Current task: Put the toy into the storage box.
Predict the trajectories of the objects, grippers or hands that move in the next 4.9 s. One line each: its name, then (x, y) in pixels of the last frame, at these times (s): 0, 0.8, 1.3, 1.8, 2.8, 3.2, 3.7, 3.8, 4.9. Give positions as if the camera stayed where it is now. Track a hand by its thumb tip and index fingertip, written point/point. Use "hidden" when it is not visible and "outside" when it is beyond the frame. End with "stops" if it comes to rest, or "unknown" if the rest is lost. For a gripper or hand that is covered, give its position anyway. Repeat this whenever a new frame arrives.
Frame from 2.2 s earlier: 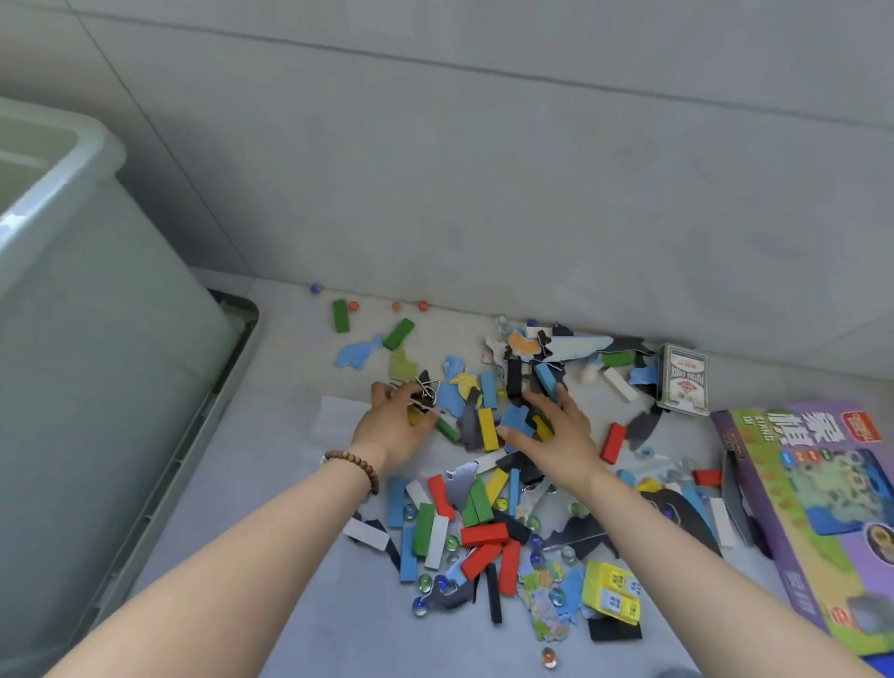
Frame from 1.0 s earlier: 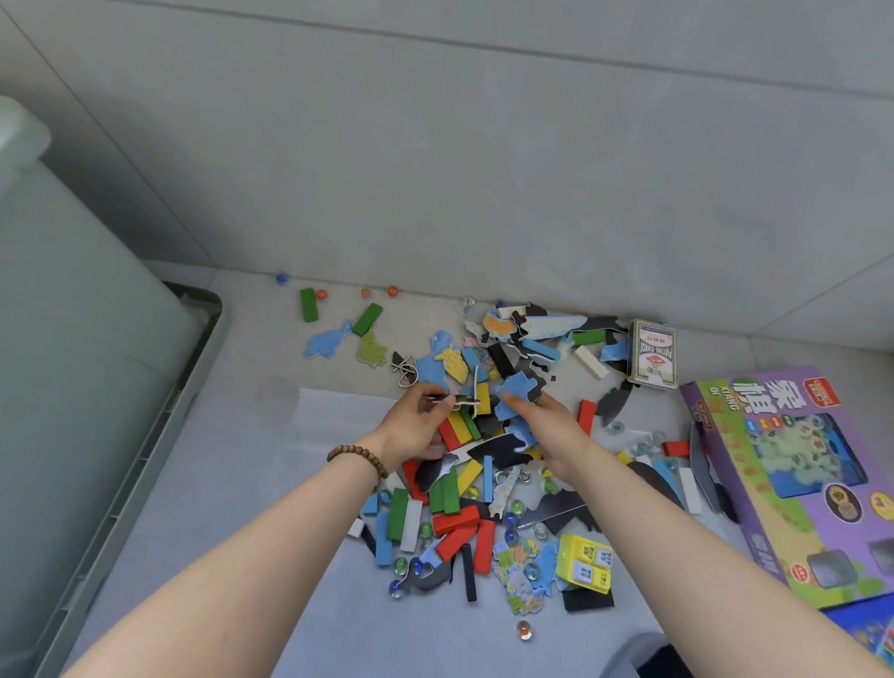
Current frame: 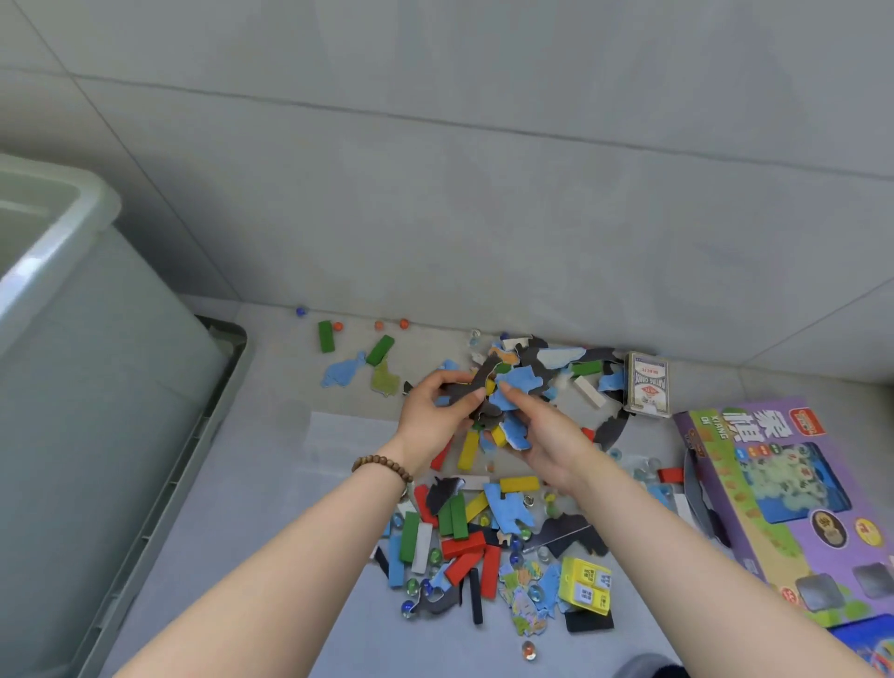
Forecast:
handful of puzzle pieces and blocks: (496, 391) outside hidden hidden hidden hidden hidden hidden hidden
handful of colored blocks and blue puzzle pieces: (454, 517) (454, 517) (454, 517) (454, 517) (456, 506) (463, 493) (468, 482) (468, 481) (475, 375)
left hand: (482, 389)/(474, 378) outside outside (231, 391)/(231, 347) (435, 536)/(402, 484) (452, 521)/(437, 491) (449, 501)/(440, 483) (448, 497)/(441, 479) (447, 373)/(448, 368)
right hand: (498, 385)/(483, 391) outside outside (396, 409)/(412, 355) (459, 519)/(504, 465) (468, 496)/(495, 466) (476, 495)/(490, 462) (477, 497)/(489, 462) (475, 383)/(477, 377)

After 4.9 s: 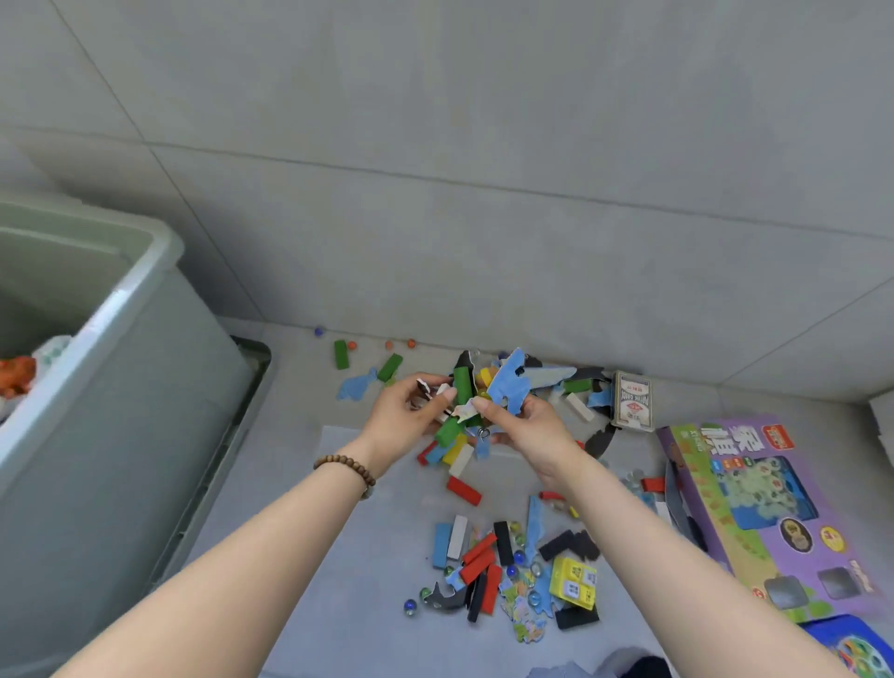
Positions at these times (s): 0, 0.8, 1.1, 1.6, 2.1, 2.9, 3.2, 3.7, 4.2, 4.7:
handful of colored blocks and blue puzzle pieces: (475, 391) outside hidden hidden hidden hidden hidden hidden hidden hidden
orange marble: (526, 669) (526, 669) (526, 669) (526, 669) outside outside outside outside (368, 677) hidden
left hand: (451, 389)/(452, 386) outside outside (178, 438)/(186, 385) outside/(355, 677) outside outside outside (353, 642)/outside (347, 586)/(333, 627)
right hand: (474, 398)/(476, 393) outside outside (396, 482)/(429, 410) outside outside outside outside outside (459, 637)/(465, 598)

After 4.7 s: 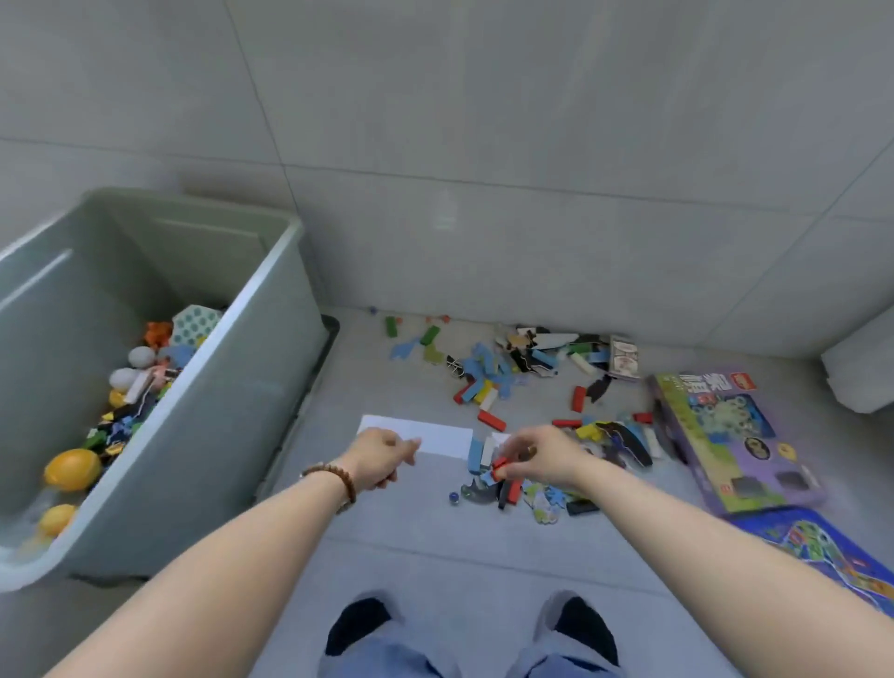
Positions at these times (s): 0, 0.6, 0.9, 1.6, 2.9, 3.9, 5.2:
handful of glass marbles: hidden (454, 495) (444, 480) (428, 484) (488, 444) (479, 477) (487, 465)
left hand: (419, 436)/(410, 461) (462, 497)/(452, 490) (451, 479)/(445, 484) (426, 460)/(438, 474) (483, 418)/(493, 438) (475, 450)/(486, 469) (490, 440)/(500, 452)
right hand: (496, 469)/(498, 454) (490, 492)/(493, 474) (480, 478)/(484, 465) (450, 477)/(453, 465) (555, 493)/(559, 465) (538, 470)/(538, 466) (542, 430)/(535, 432)

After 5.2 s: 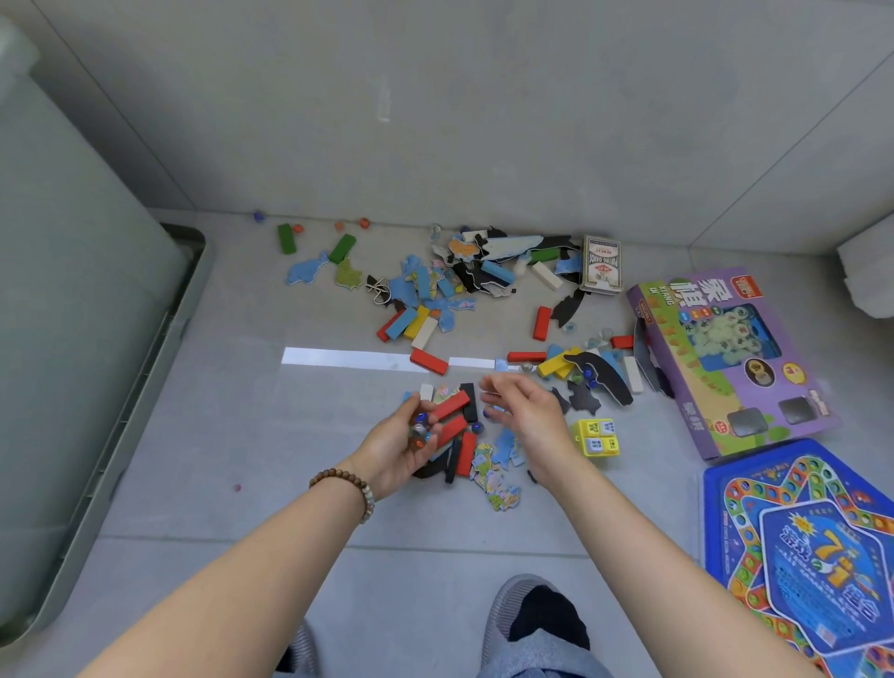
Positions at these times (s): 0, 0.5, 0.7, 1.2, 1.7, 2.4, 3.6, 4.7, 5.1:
yellow puzzle cube: (596, 438) (596, 438) (596, 438) (596, 438) (596, 438) (596, 438) (596, 438) outside outside
handful of glass marbles: (419, 426) (413, 410) (422, 415) (424, 398) (403, 358) (402, 341) (448, 347) outside outside
left hand: (422, 392)/(436, 408) (419, 379)/(432, 386) (422, 387)/(443, 393) (421, 357)/(436, 378) (403, 328)/(420, 335) (396, 317)/(420, 315) (446, 307)/(462, 327) outside outside
right hand: (492, 376)/(481, 380) (473, 425)/(474, 411) (486, 411)/(485, 401) (478, 396)/(472, 379) (466, 327)/(466, 329) (375, 329)/(374, 323) (524, 314)/(533, 305) outside outside

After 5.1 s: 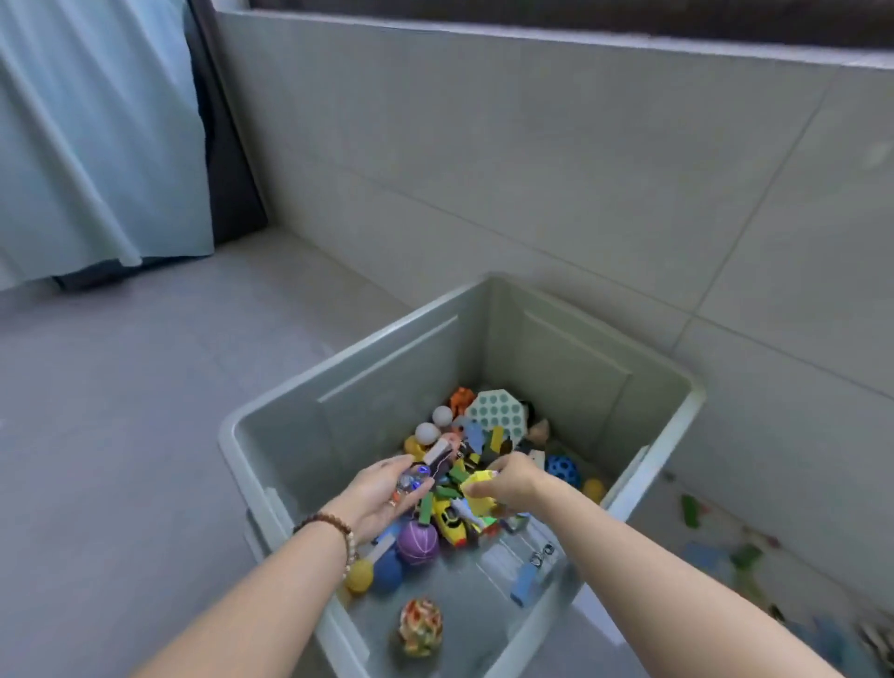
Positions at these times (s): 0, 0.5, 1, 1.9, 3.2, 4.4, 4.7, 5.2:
yellow puzzle cube: (481, 491) (463, 462) (463, 462) hidden hidden hidden hidden hidden
left hand: (417, 462)/(420, 464) (434, 462)/(410, 443) (799, 515)/(742, 455) outside outside outside outside outside
right hand: (464, 483)/(493, 468) (504, 468)/(507, 420) outside outside outside outside outside outside

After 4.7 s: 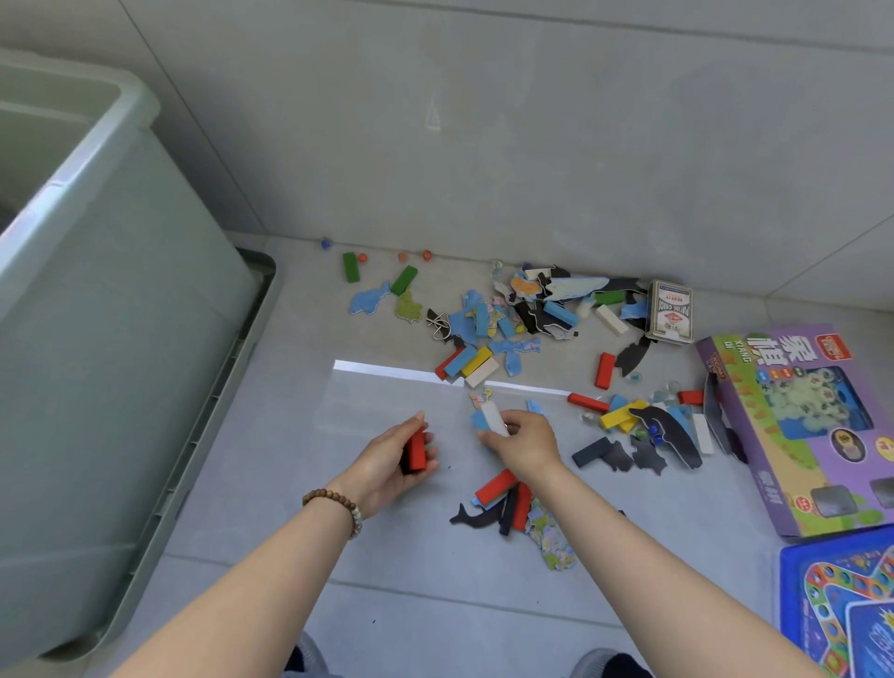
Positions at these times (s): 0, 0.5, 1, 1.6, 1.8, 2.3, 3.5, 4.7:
bunch of red, white and blue blocks: (415, 452) (445, 450) (414, 475) (425, 495) (426, 493) (395, 472) (372, 482) (368, 473)
bunch of red and black blocks: (507, 499) (507, 499) (479, 492) (471, 467) (465, 459) (467, 457) (442, 447) (487, 420)
left hand: (426, 412)/(432, 427) (445, 409)/(466, 426) (420, 432)/(436, 451) (442, 460)/(454, 473) (443, 453)/(459, 465) (410, 437)/(420, 448) (380, 444)/(394, 458) (379, 436)/(393, 449)
right hand: (478, 428)/(484, 421) (498, 484)/(506, 454) (468, 460)/(480, 445) (463, 475)/(486, 476) (459, 459)/(470, 473) (470, 452)/(492, 454) (430, 472)/(459, 443) (453, 410)/(485, 431)

